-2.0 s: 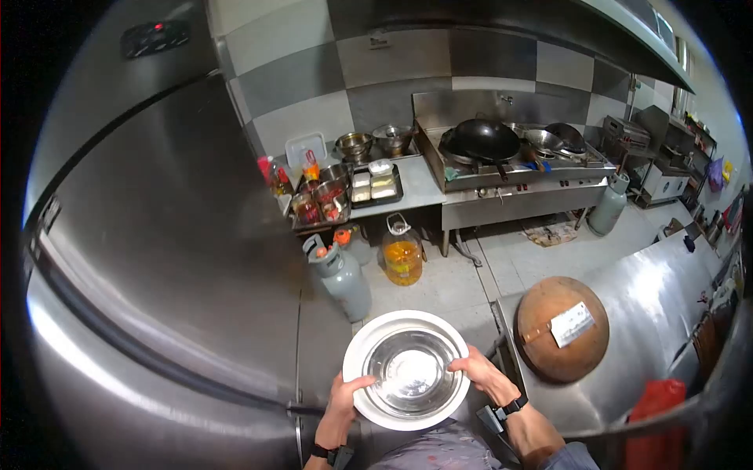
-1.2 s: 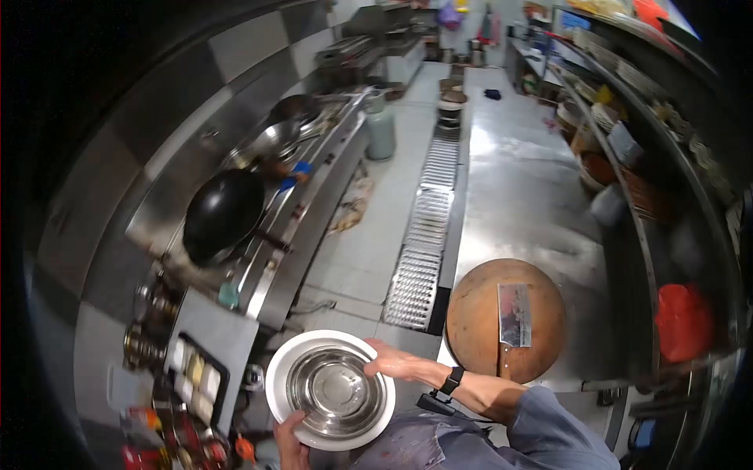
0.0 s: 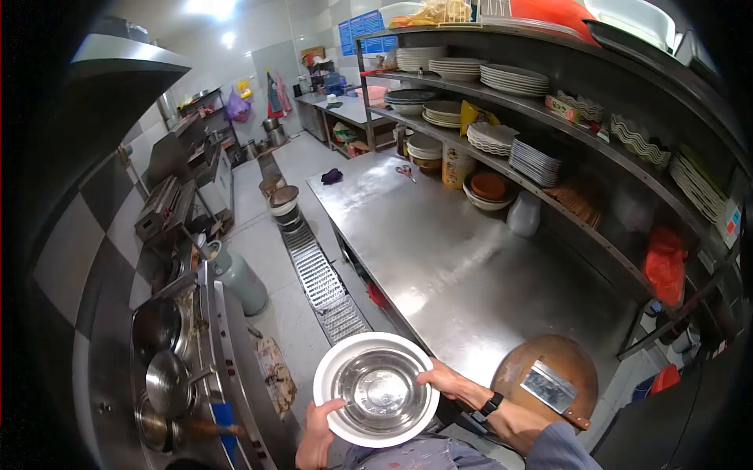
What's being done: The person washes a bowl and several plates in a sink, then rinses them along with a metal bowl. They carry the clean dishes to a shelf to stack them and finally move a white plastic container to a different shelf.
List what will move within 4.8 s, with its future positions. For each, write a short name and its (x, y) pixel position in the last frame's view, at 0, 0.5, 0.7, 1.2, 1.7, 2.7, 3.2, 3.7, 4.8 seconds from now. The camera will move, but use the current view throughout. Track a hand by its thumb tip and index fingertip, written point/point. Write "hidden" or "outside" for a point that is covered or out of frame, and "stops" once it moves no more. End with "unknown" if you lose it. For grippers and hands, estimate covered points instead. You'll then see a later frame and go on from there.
stainless steel bowl: (380, 390) (326, 298) (328, 273) (341, 218) (372, 201) (412, 174) (472, 176) stops
large white bowl: (376, 389) (317, 291) (321, 265) (338, 210) (369, 194) (376, 176) (380, 185) (379, 186) (378, 143)
left hand: (341, 402)/(343, 387) (295, 295)/(304, 288) (301, 268)/(310, 263) (320, 216)/(323, 218) (353, 189)/(359, 195) (369, 173)/(368, 174) (366, 178)/(366, 178) (362, 183)/(367, 187) (363, 153)/(371, 151)
right hand: (416, 382)/(407, 365) (349, 300)/(356, 293) (352, 275)/(359, 274) (360, 211)/(365, 213) (388, 201)/(392, 205) (419, 179)/(416, 182) (478, 179)/(476, 180) (418, 176)/(418, 181) (389, 157)/(399, 148)

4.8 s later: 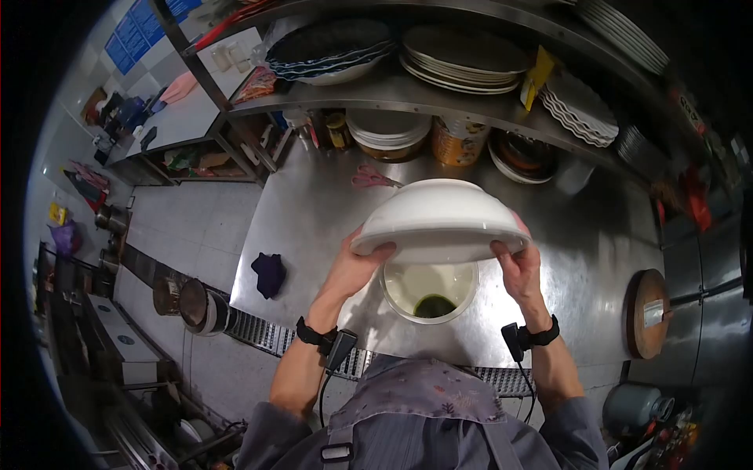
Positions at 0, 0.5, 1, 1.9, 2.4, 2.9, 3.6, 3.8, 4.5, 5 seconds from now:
large white bowl: (440, 221) (452, 249) (436, 220) (375, 127) (388, 131) stops
stack of wavy cream plates with green patch: (428, 289) (428, 289) (428, 289) (428, 289) (428, 289) (428, 289) (432, 285) (441, 267) (463, 245) (452, 252)
left hand: (391, 251)/(388, 227) (404, 252)/(391, 208) (387, 236)/(381, 212) (344, 132)/(346, 126) (355, 113)/(357, 115) (364, 162)/(365, 167) (394, 263)/(398, 266) (408, 268)/(412, 255) (394, 251)/(402, 230) (405, 254)/(408, 231)
right hand: (494, 244)/(506, 211) (512, 251)/(525, 213) (493, 240)/(503, 208) (409, 131)/(406, 131) (421, 112)/(427, 108) (445, 187)/(452, 190) (459, 273)/(459, 267) (472, 255)/(477, 244) (512, 256)/(523, 241) (492, 266)/(504, 252)

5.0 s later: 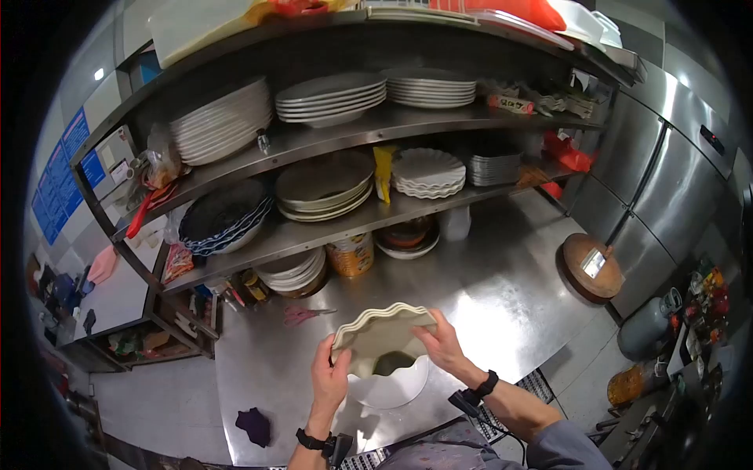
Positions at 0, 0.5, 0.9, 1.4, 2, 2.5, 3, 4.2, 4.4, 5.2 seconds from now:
stack of wavy cream plates with green patch: (384, 337) (424, 321) (507, 256) (569, 183) (569, 91) (550, 91) (542, 90) stops
stack of round white plates: (389, 381) (389, 381) (389, 381) (389, 381) (389, 381) (389, 381) (389, 381) (382, 367) (382, 367) (374, 401)
left hand: (347, 355)/(341, 337) (407, 329)/(392, 313) (494, 258)/(480, 242) (561, 173)/(542, 160) (575, 104)/(571, 82) (564, 108)/(558, 86) (569, 118)/(564, 103) (356, 388)/(342, 389) (354, 386)/(349, 392) (337, 439)/(344, 433)
right hand: (415, 330)/(418, 315) (457, 296)/(459, 276) (552, 295)/(550, 273) (610, 204)/(610, 196) (595, 105)/(598, 99) (572, 104)/(575, 87) (569, 112)/(571, 95) (403, 343)/(407, 338) (400, 343)/(406, 336) (390, 370)/(386, 357)

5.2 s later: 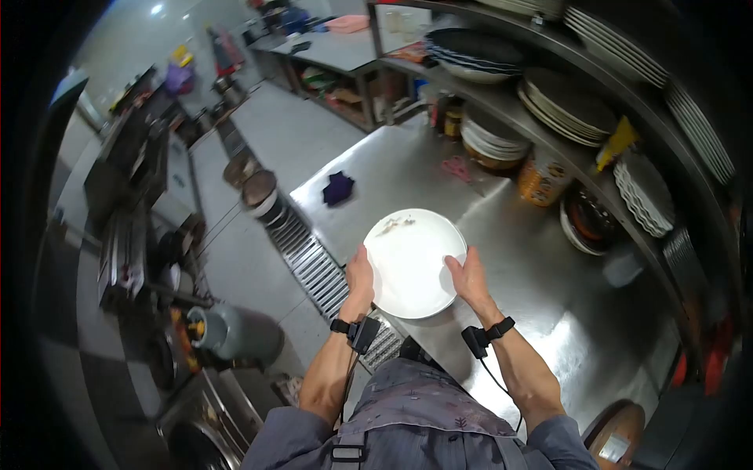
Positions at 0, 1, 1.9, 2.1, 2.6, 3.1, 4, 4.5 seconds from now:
stack of round white plates: (414, 263) (205, 299) (270, 250) (372, 271) (532, 288) (711, 313) (653, 224) (644, 205)
left hand: (360, 246)/(371, 254) (170, 275)/(182, 264) (228, 221)/(245, 207) (323, 233)/(340, 233) (466, 255)/(475, 211) (653, 235)/(635, 159) (592, 196)/(575, 153) (585, 174)/(573, 140)
right hand: (449, 258)/(462, 251) (263, 300)/(243, 294) (317, 288)/(322, 266) (415, 280)/(444, 253) (558, 315)/(592, 287) (654, 398)/(717, 304) (644, 361)/(691, 274) (640, 338)/(683, 264)

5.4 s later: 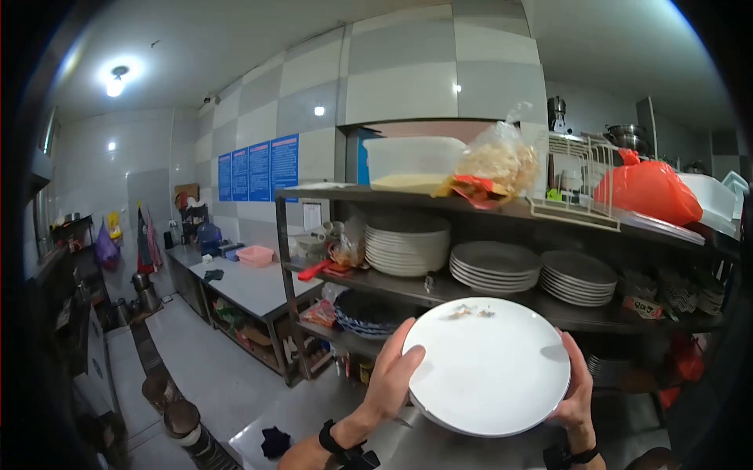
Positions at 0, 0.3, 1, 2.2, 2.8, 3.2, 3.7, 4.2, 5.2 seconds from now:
stack of round white plates: (486, 367) (417, 351) (478, 359) (516, 363) (577, 283) (590, 268) (585, 265) (584, 262) (584, 271)
left hand: (416, 350)/(415, 327) (342, 325)/(354, 307) (413, 324)/(422, 301) (464, 348)/(464, 317) (534, 259)/(536, 250) (558, 242)/(564, 250) (570, 242)/(555, 254) (576, 273)/(564, 262) outside/(498, 460)

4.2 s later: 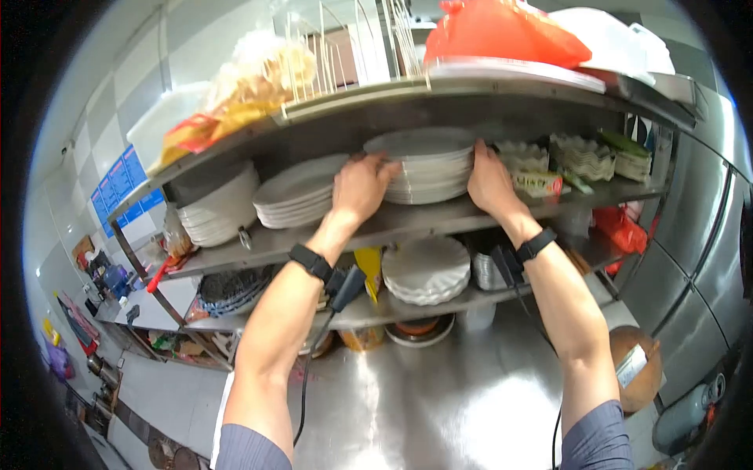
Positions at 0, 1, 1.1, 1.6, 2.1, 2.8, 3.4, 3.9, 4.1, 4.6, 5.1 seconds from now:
left hand: (397, 166)/(382, 157) (401, 420)/(410, 404) (404, 431)/(413, 415) (469, 469)/(474, 458) outside/(578, 464) (684, 434)/(686, 428) (694, 373)/(695, 368) (695, 331)/(691, 327) (685, 311)/(682, 308) (665, 259)/(661, 257) (636, 243)/(630, 242)
right hand: (482, 169)/(481, 141) (508, 429)/(505, 421) (523, 448)/(521, 441) outside outside unknown

